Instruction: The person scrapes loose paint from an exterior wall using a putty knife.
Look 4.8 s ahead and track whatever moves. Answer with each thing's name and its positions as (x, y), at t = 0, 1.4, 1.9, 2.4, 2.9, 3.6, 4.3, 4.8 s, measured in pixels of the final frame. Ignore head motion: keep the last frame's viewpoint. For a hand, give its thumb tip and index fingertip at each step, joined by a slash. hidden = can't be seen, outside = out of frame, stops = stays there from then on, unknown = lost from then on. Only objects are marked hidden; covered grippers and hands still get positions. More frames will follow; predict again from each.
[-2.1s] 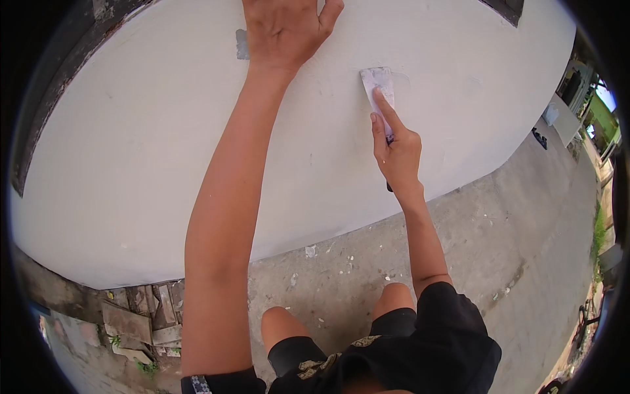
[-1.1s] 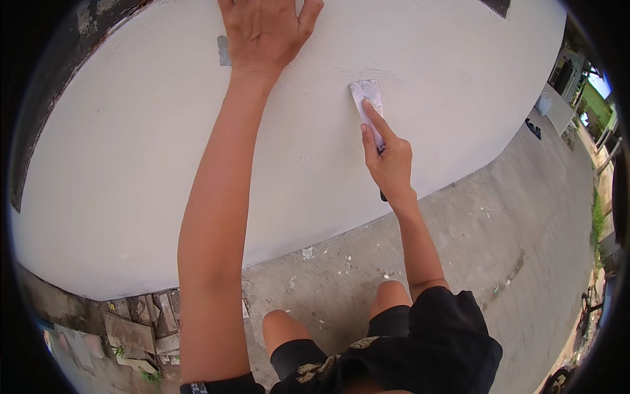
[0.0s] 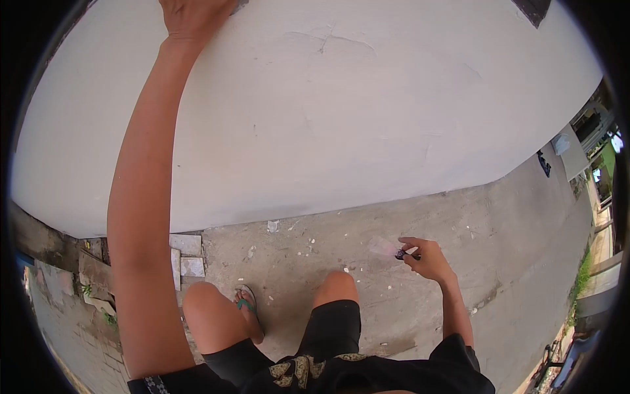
metal putty knife with black handle: (393, 252) (392, 169) (406, 159) (427, 153) (402, 139) (428, 142) (400, 160) (401, 159)
right hand: (404, 258)/(401, 241) (379, 189)/(393, 175) (397, 174)/(406, 161) (413, 169)/(423, 155) (390, 160)/(401, 143) (415, 161)/(423, 146) (393, 165)/(405, 152) (401, 162)/(410, 150)

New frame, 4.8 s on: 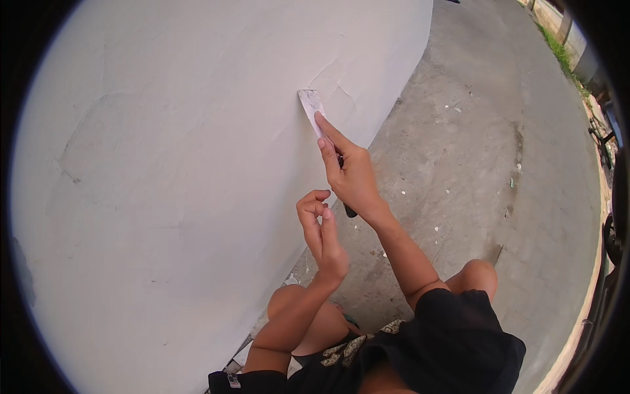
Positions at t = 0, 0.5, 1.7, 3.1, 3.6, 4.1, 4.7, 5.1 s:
metal putty knife with black handle: (321, 133) (340, 100) (302, 160) (309, 159) (323, 193) (313, 198) (322, 185) (321, 198)
left hand: (325, 211)/(328, 210) (330, 219)/(333, 218) (310, 179)/(313, 173) (304, 168)/(332, 163) (320, 192)/(334, 191) (311, 231)/(323, 234) (327, 213)/(339, 217) (332, 226)/(333, 223)
right hand: (323, 137)/(320, 113) (335, 109)/(332, 92) (307, 181)/(296, 158) (314, 177)/(303, 155) (324, 204)/(320, 179) (312, 205)/(311, 181) (318, 186)/(316, 165) (320, 205)/(317, 186)

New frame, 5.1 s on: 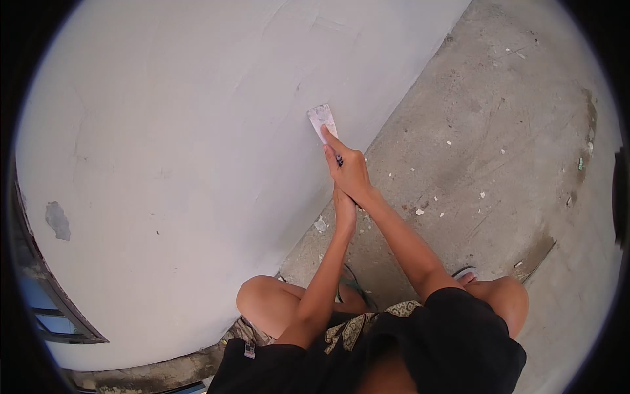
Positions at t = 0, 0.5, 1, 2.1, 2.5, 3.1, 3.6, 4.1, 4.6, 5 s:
metal putty knife with black handle: (330, 141) (328, 127) (321, 77) (334, 131) (345, 111) (327, 143) (315, 130) (331, 137) (319, 156) (310, 156)
left hand: (342, 172)/(349, 169) (343, 151)/(352, 146) (345, 127)/(350, 118) (309, 91)/(296, 97) (233, 131)/(237, 119) (246, 189)/(224, 164) (222, 189)/(178, 178) (219, 189)/(175, 177) (223, 194)/(183, 178) (222, 197)/(185, 181)
right hand: (324, 148)/(322, 128) (320, 126)/(316, 106) (315, 100)/(310, 80) (349, 119)/(317, 124) (348, 128)/(342, 102) (325, 153)/(319, 132) (320, 144)/(314, 123) (324, 141)/(319, 122) (321, 162)/(314, 145) (314, 167)/(307, 150)

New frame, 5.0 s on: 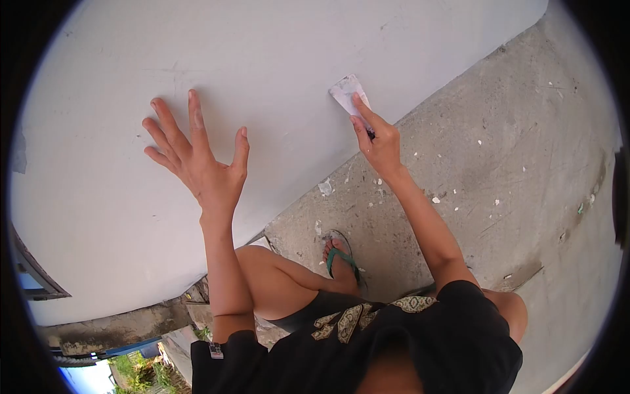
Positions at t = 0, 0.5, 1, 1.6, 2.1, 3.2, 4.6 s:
metal putty knife with black handle: (356, 106) (363, 124) (343, 107) (379, 134) (381, 126) stops
left hand: (242, 126)/(199, 89) (218, 129)/(177, 98) unknown
right hand: (357, 121)/(357, 98) (358, 132)/(359, 112) (343, 125)/(344, 100) (375, 141)/(378, 122) (375, 134)/(379, 116) (375, 131)/(377, 112) (371, 126)/(374, 107)

